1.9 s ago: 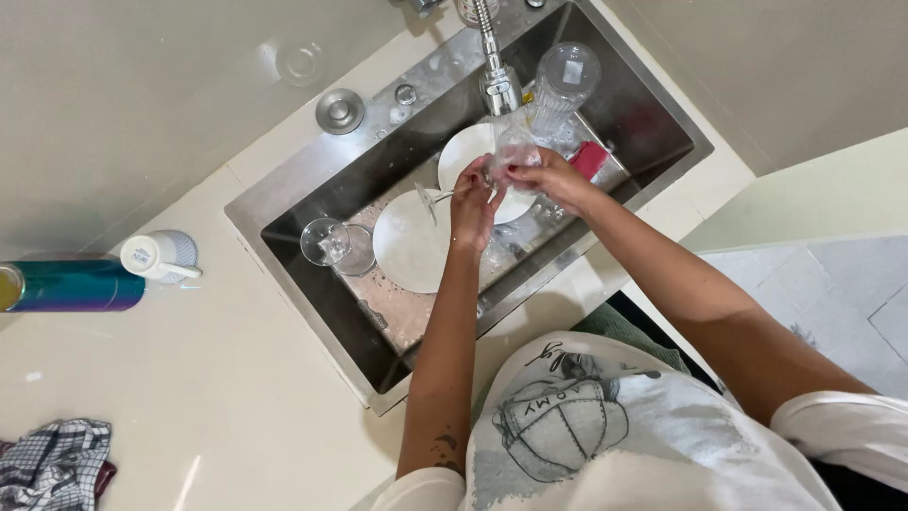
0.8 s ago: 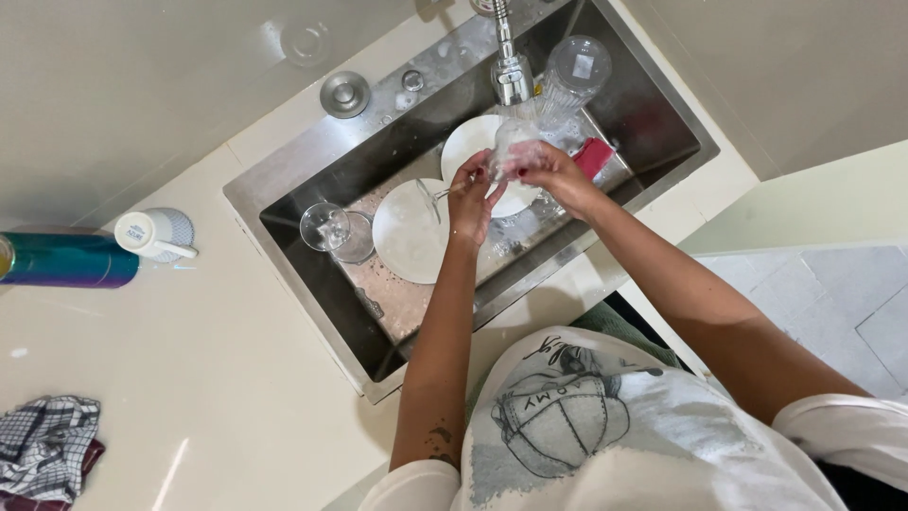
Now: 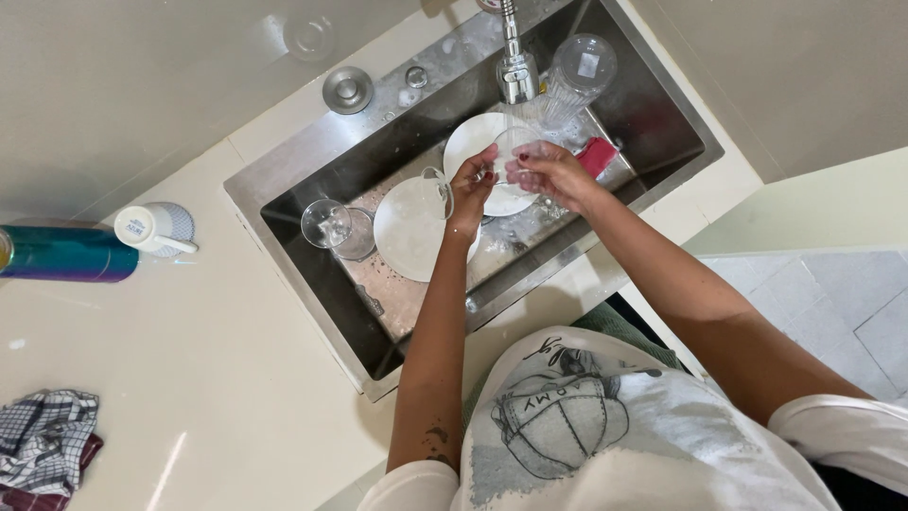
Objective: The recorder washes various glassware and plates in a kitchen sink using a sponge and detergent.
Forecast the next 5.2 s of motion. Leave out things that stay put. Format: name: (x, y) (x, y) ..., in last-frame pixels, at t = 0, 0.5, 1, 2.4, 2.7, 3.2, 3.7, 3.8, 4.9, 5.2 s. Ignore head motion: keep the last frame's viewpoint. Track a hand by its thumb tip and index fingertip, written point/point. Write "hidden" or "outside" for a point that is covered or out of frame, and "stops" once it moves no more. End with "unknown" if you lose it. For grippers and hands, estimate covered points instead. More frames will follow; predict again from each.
clear wide-bowled wine glass: (499, 168) (498, 166) (512, 154) (504, 152) (507, 150) (507, 175) (478, 177) (458, 183) (430, 246) (445, 243)
chrome tap handle: hidden hidden hidden hidden outside outside outside outside (395, 33) (386, 46)
left hand: (496, 177)/(495, 154) (495, 173)/(493, 155) (510, 189)/(502, 177) (520, 173)/(497, 136) (503, 170)/(502, 150) (517, 186)/(508, 177) (507, 196)/(490, 188) (490, 196)/(486, 183) (446, 274)/(418, 238) (466, 257)/(456, 267)
right hand: (524, 159)/(515, 152) (526, 160)/(525, 154) (523, 163)/(521, 147) (530, 158)/(518, 140) (532, 152)/(519, 149) (531, 179)/(520, 174) (501, 165)/(498, 152) (475, 184)/(471, 167) outside/(416, 2) (475, 103)/(466, 68)

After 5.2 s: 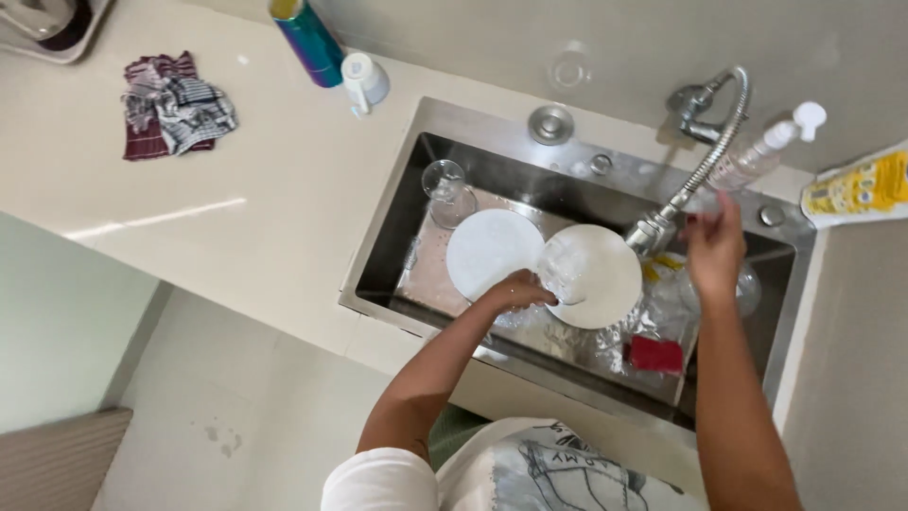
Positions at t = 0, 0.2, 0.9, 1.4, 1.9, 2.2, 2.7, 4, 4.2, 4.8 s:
clear wide-bowled wine glass: (550, 277) (547, 268) (549, 305) (502, 302) (407, 237) (259, 85) (288, 68) (308, 75) (312, 81) (326, 93)
left hand: (555, 302)/(537, 300) (570, 278)/(567, 284) (536, 281)/(534, 297) (534, 318)/(554, 309) (447, 225)/(471, 219) (301, 80)/(324, 70) (293, 34)/(308, 30) (288, 34)/(299, 28) (277, 36)/(285, 26) (321, 137)/(320, 131)
right hand: (694, 219)/(717, 192) (594, 328)/(604, 288) (598, 324)/(595, 311) (552, 320)/(545, 305) (506, 275)/(528, 230) (555, 295)/(572, 266) (557, 318)/(570, 291) (540, 330)/(554, 304) (537, 326)/(551, 299) (552, 339)/(569, 317)

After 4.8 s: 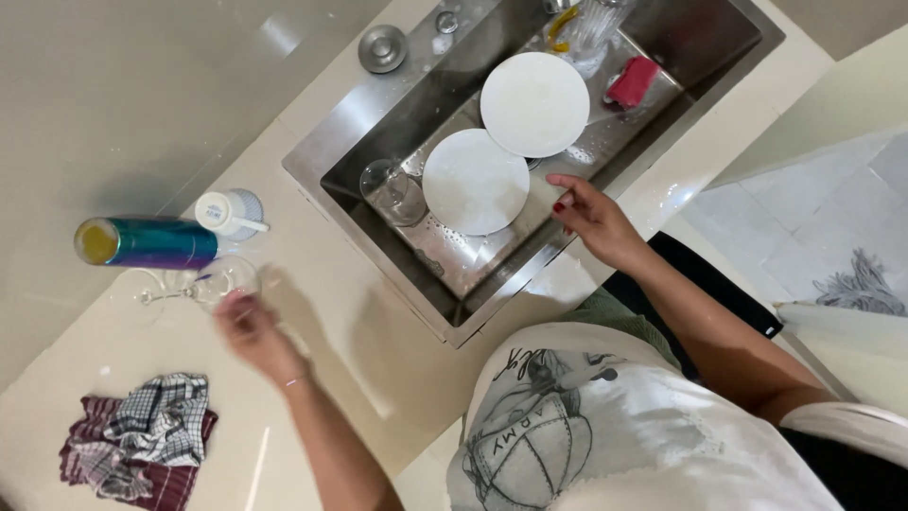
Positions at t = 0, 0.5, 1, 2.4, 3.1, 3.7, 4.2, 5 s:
clear stemmed wine glass: (393, 192) (382, 212) (354, 218) (467, 224) (457, 218) (455, 220) (475, 210) (429, 184)
red sponge: (631, 81) (631, 81) (618, 123) (477, 175) (499, 184) (477, 159) (468, 168) (456, 196)
left hand: (248, 298)/(243, 296) (397, 212)/(364, 204) (352, 213)/(351, 210) (479, 210)/(481, 206) (477, 208)/(480, 203) (485, 198)/(478, 203) (449, 165)/(465, 187) (389, 143)/(406, 139)
right hand: (558, 210)/(549, 180) (652, 153)/(647, 131) (631, 122)/(614, 96) (482, 179)/(473, 154) (504, 195)/(488, 182) (480, 168)/(464, 158) (490, 181)/(462, 155) (471, 213)/(452, 176)

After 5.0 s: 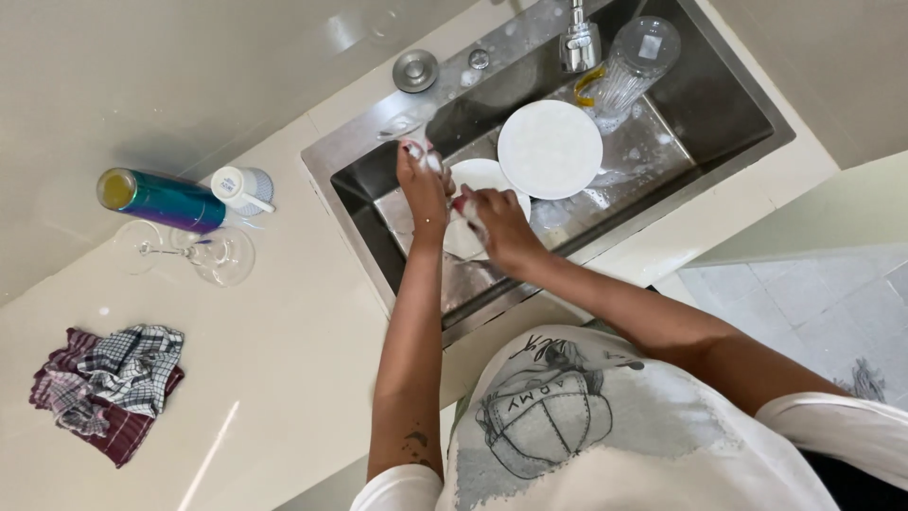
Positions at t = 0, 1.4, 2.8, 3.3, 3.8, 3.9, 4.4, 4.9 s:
clear stemmed wine glass: (443, 192) (440, 193) (454, 172) (453, 187) (484, 190) (463, 186) (439, 184) (451, 196)
red sponge: (467, 209) (498, 230) (503, 197) (502, 224) (502, 177) (492, 183) (471, 194) (499, 223)
left hand: (412, 147)/(428, 146) (393, 157)/(402, 161) (421, 143)/(426, 143) (417, 152)/(418, 154) (471, 154)/(487, 169) (446, 146)/(467, 154) (395, 151)/(417, 159) (409, 160)/(436, 173)
right hand: (477, 227)/(466, 188) (496, 202)/(487, 197) (500, 182)/(481, 187) (498, 201)/(485, 188) (489, 179)/(480, 190) (487, 196)/(481, 176) (487, 243)/(466, 204) (494, 186)/(472, 193)

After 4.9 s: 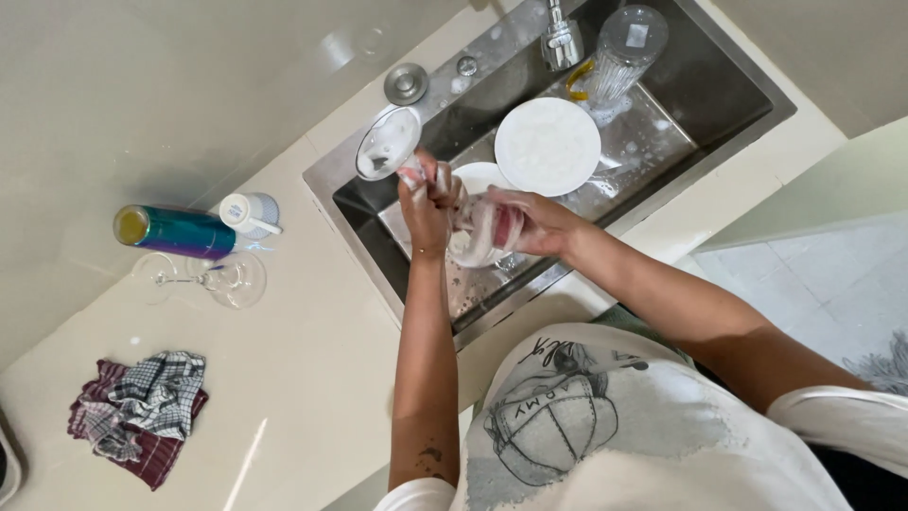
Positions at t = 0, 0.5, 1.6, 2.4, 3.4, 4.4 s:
clear stemmed wine glass: (447, 203) (450, 202) (470, 204) (468, 190) (489, 190) (471, 192)
red sponge: (499, 224) (494, 228) (524, 105) (498, 185) (584, 152) (584, 152)
left hand: (401, 170)/(431, 180) (393, 168)/(418, 182) (466, 187)/(480, 191) (450, 162)/(475, 167) (486, 175)/(488, 170) (493, 177)/(488, 175)
right hand: (491, 188)/(471, 196) (488, 207)/(472, 202) (531, 108)/(525, 86) (511, 226)/(487, 201) outside (496, 154)/(496, 140)

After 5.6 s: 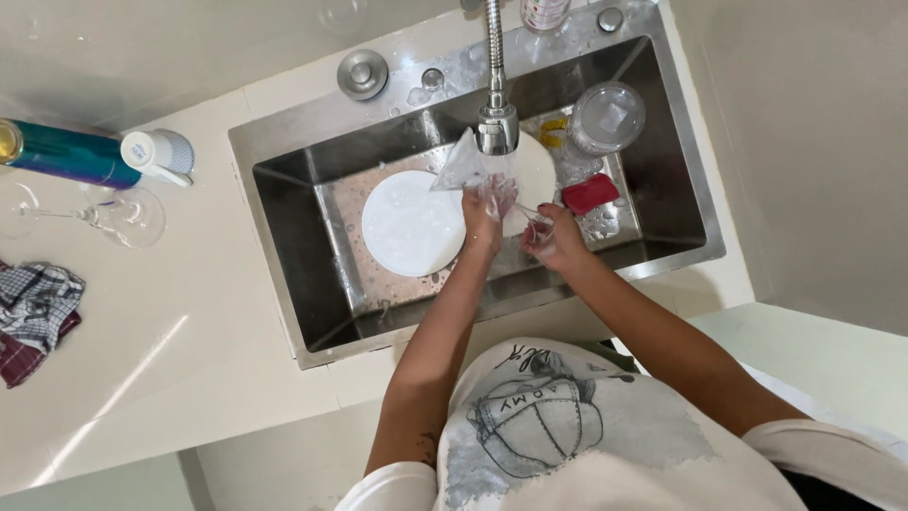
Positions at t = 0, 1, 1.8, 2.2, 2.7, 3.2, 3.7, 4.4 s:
clear stemmed wine glass: (492, 192) (461, 219) (462, 217) (465, 215) (470, 217) (469, 214) (463, 209) (483, 190)
left hand: (495, 185)/(487, 175) (450, 222)/(450, 206) (482, 216)/(451, 197) (487, 223)/(461, 197) (491, 217)/(463, 207) (481, 222)/(459, 201) (484, 219)/(452, 195) (507, 197)/(498, 180)
right hand: (541, 206)/(537, 210) (482, 189)/(473, 182) (493, 216)/(485, 207) (488, 208)/(478, 201) (489, 196)/(488, 198) (490, 181)/(481, 180) (488, 199)/(475, 184) (530, 194)/(523, 191)

